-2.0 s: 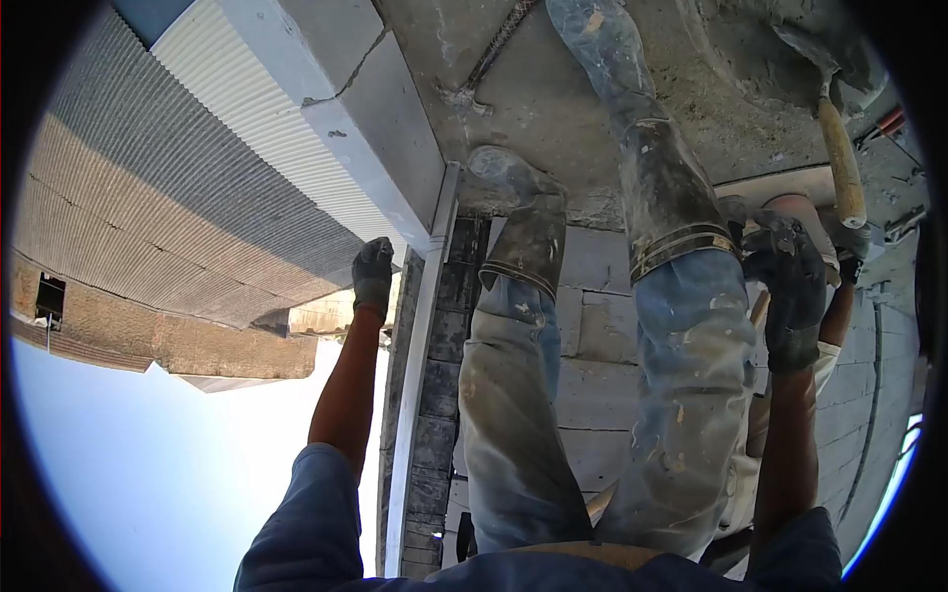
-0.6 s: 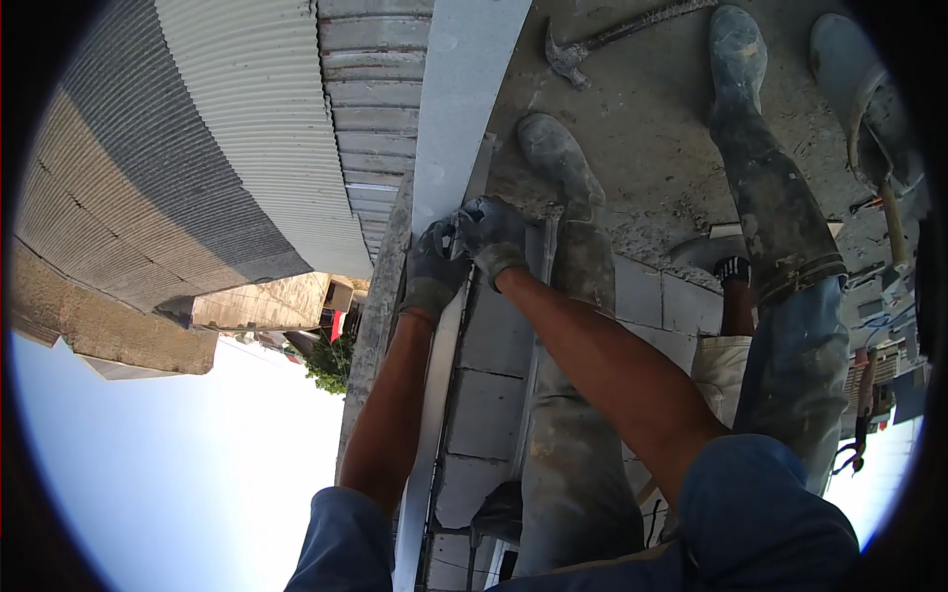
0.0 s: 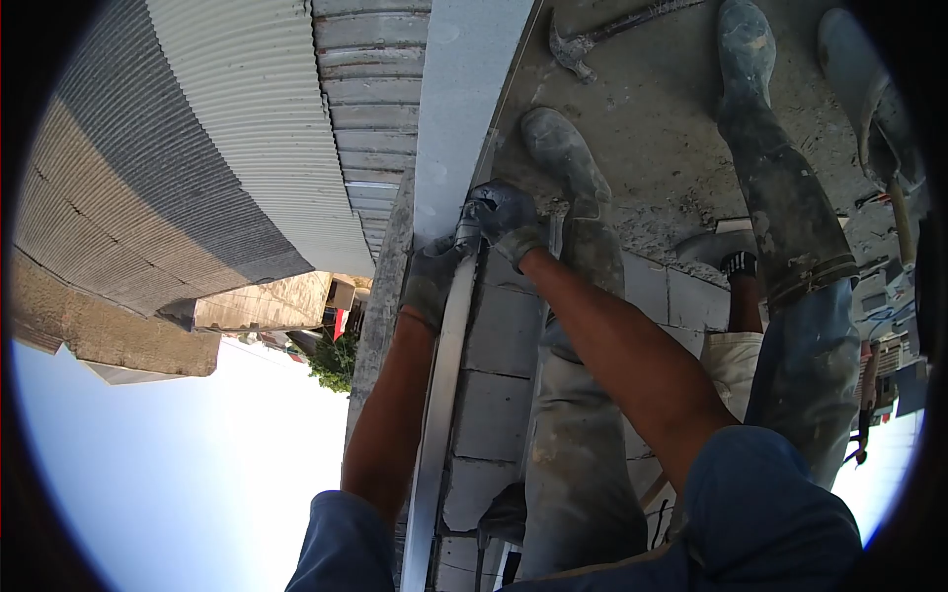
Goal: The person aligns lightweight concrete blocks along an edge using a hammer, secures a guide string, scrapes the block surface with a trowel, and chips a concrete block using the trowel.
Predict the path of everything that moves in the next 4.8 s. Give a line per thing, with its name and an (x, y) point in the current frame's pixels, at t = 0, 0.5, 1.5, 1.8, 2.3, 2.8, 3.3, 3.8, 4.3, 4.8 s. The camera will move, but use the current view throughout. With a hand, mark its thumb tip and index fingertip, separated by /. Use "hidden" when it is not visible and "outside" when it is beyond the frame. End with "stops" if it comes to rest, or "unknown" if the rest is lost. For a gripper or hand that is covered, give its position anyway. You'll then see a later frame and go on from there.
left hand: (465, 244)/(468, 232) (460, 254)/(470, 237) (459, 241)/(469, 229) (447, 243)/(455, 247) (451, 244)/(455, 241) (447, 242)/(452, 249) (447, 241)/(448, 249) (459, 238)/(432, 237) (509, 104)/(408, 63) (531, 103)/(413, 61)
right hand: (474, 201)/(474, 195) (480, 208)/(475, 202) (501, 198)/(498, 194) (515, 172)/(511, 170) (522, 158)/(520, 157) (516, 177)/(517, 173) (513, 169)/(515, 169) (527, 130)/(522, 136) outside outside

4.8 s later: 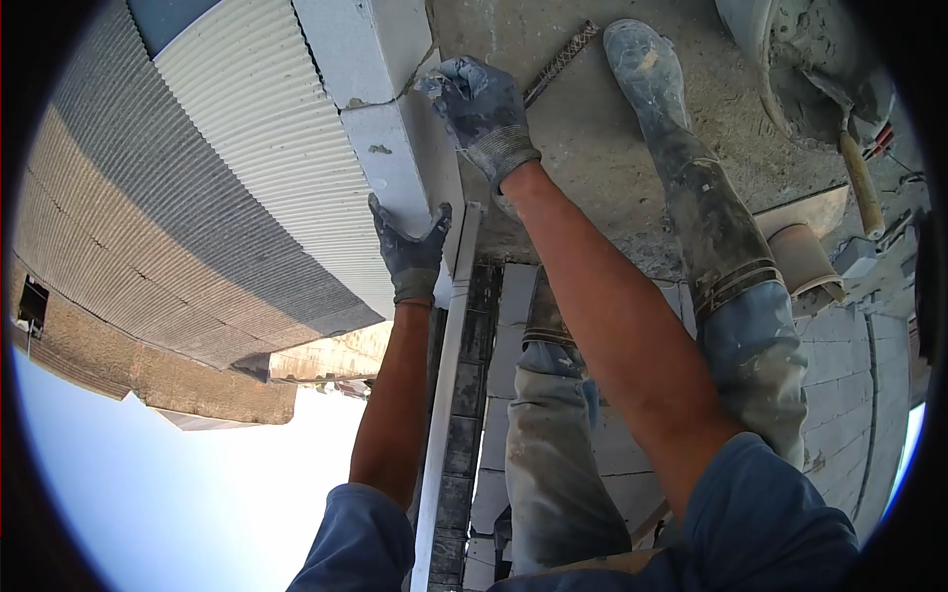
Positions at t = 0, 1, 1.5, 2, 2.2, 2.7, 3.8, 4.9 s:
pointed masonry trowel with wooden handle: (846, 130) (846, 130) (846, 130) (838, 106) (854, 147) (777, 225) (837, 163) (382, 64)
left hand: (449, 210)/(373, 197) (442, 201)/(387, 191) (443, 194)/(379, 195) (473, 220)/(374, 222) (543, 262)/(468, 225) (545, 280)/(496, 242) (768, 53)/(747, 39) (590, 247)/(584, 229)
right hand: (431, 83)/(430, 83) (416, 104)/(422, 101) (517, 131)/(527, 128) (835, 156)/(847, 148) (845, 214)/(855, 214) (746, 283)/(769, 273) (789, 191)/(796, 201) (460, 121)/(476, 119)

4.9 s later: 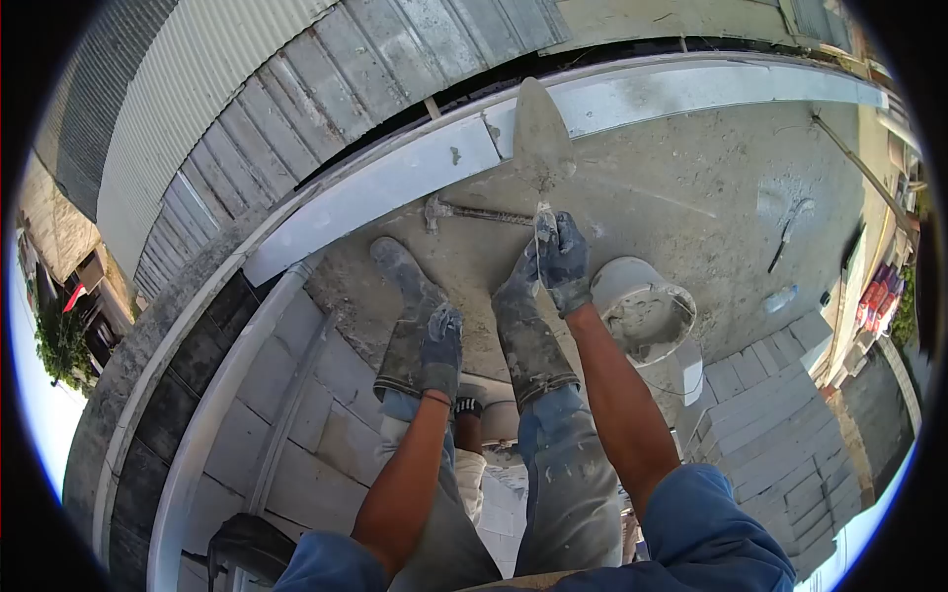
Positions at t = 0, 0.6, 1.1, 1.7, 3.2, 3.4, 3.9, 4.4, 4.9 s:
pointed masonry trowel with wooden handle: (542, 155) (530, 173) (542, 165) (528, 144) (510, 166) (549, 159) (495, 163) (488, 156) (483, 144)
left hand: (448, 322)/(447, 309) (476, 326)/(473, 308) (478, 320)/(470, 310) (472, 319)/(468, 309) (469, 320)/(464, 308) (465, 319)/(464, 305) (469, 327)/(465, 309) (470, 325)/(466, 312) (471, 317)/(464, 305)
right hand: (548, 223)/(544, 226) (524, 227)/(520, 240) (524, 222)/(522, 232) (526, 204)/(529, 217) (503, 231)/(508, 228) (517, 228)/(524, 217) (514, 227)/(521, 223) (488, 218)/(504, 217) (480, 216)/(501, 202)

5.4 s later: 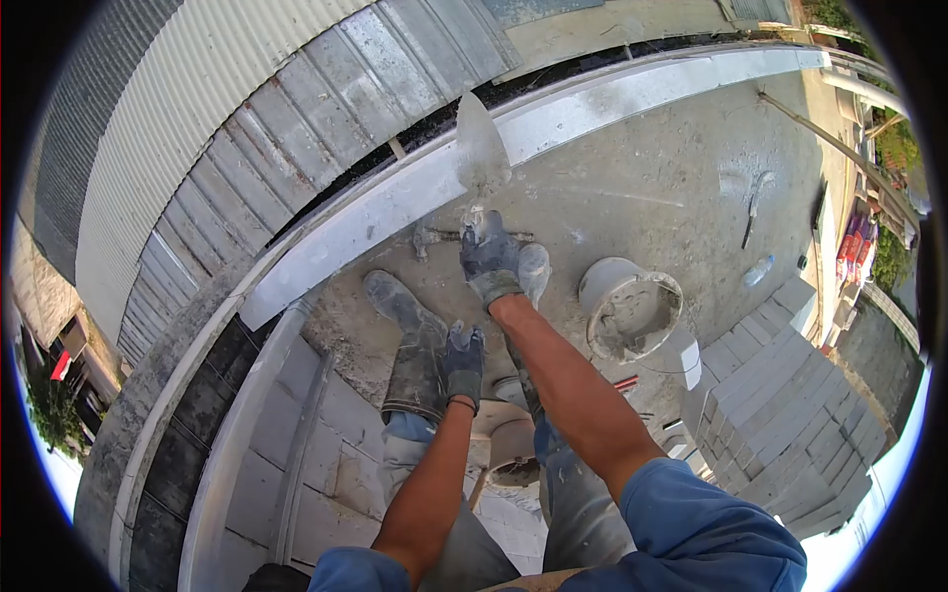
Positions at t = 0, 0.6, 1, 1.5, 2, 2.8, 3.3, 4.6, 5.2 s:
pointed masonry trowel with wooden handle: (480, 160) (445, 176) (425, 188) (484, 152) (467, 171) (429, 199) (357, 245) (370, 236) (386, 255)
left hand: (472, 335)/(462, 326) (481, 336)/(464, 326) (476, 369)/(455, 350) (460, 489)/(411, 466) (469, 479)/(425, 456) (468, 471)/(424, 448) stops
right hand: (475, 222)/(490, 217) (469, 223)/(474, 224) (447, 252)/(462, 243) (462, 217)/(472, 220) (442, 245)/(457, 239) (417, 254)/(437, 241) (379, 299)/(396, 285) (389, 290)/(405, 276) (407, 313)/(420, 299)

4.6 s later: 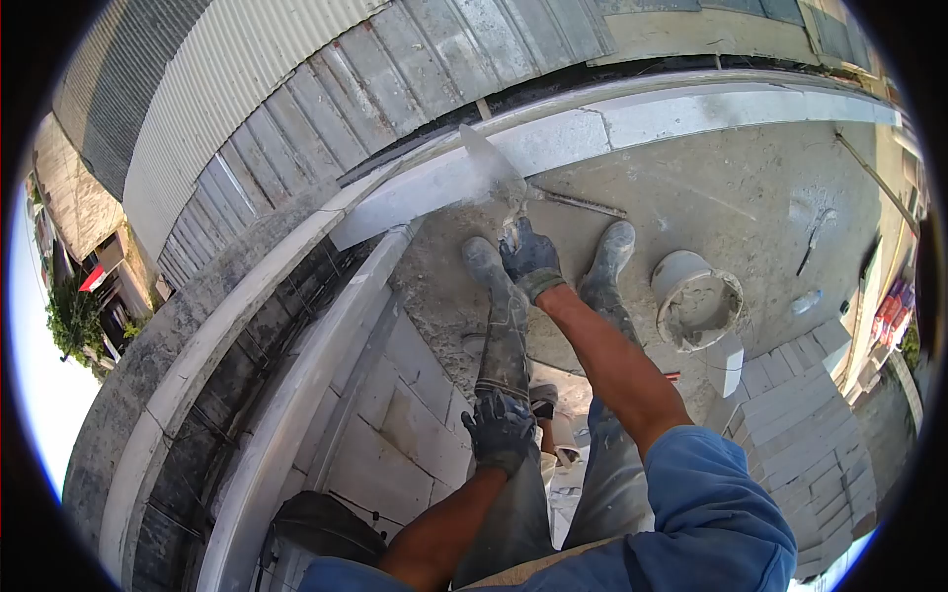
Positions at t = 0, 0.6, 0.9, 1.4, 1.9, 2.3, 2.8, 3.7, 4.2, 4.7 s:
pointed masonry trowel with wooden handle: (498, 176) (508, 197) (588, 172) (559, 179) (616, 159) (526, 190) (548, 175) (526, 167) (473, 197) (466, 209)
left hand: (532, 423)/(498, 394) (532, 418)/(495, 391) (532, 421)/(497, 391) (530, 421)/(496, 390) (530, 422)/(496, 390) (529, 420)/(498, 392) (527, 419)/(493, 394) (529, 417)/(494, 387) (512, 416)/(480, 387) (496, 406)/(460, 376)
right hand: (508, 230)/(522, 221) (518, 255)/(530, 246) (571, 228)/(582, 225) (562, 238)/(572, 232) (600, 208)/(600, 207) (528, 254)/(540, 240) (548, 235)/(558, 231) (532, 224)/(544, 210) (482, 252)/(490, 242) (474, 267)/(487, 247)

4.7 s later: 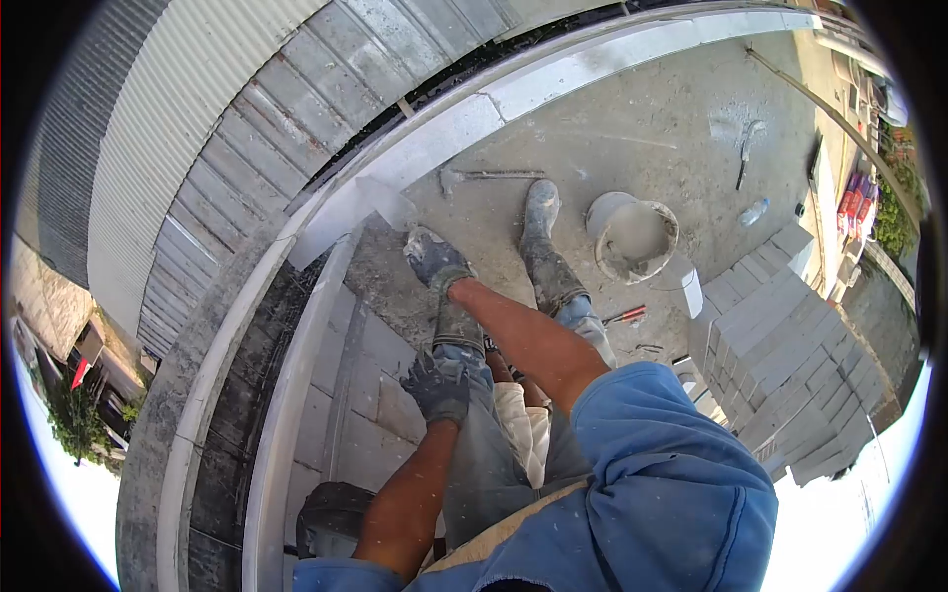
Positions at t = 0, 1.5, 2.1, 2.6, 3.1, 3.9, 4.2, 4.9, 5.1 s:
pointed masonry trowel with wooden handle: (390, 207) (375, 237) (402, 185) (372, 211) (369, 201) (369, 195) (366, 205) (376, 199) (394, 199)
left hand: (462, 367)/(424, 349) (512, 376)/(470, 372) (505, 375)/(466, 369) (505, 372)/(462, 365) (503, 373)/(461, 366) (503, 371)/(461, 365) (503, 370)/(461, 364) (509, 369)/(466, 363) (511, 370)/(469, 364)
right hand: (407, 252)/(415, 234) (396, 275)/(407, 271) (395, 231)/(406, 229) (392, 248)/(403, 241) (387, 238)/(399, 233) (383, 241)/(396, 233) (385, 245)/(399, 234) (397, 241)/(408, 229) (402, 244)/(413, 236)

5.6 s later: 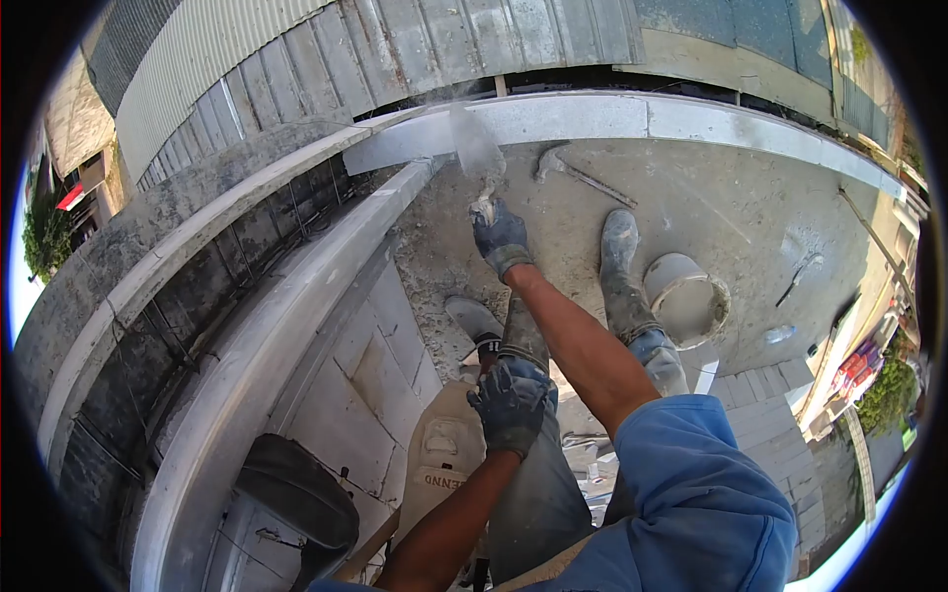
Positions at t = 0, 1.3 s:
pointed masonry trowel with wooden handle: (478, 154) (507, 127)
right hand: (480, 210)/(494, 210) (516, 174)/(524, 177)

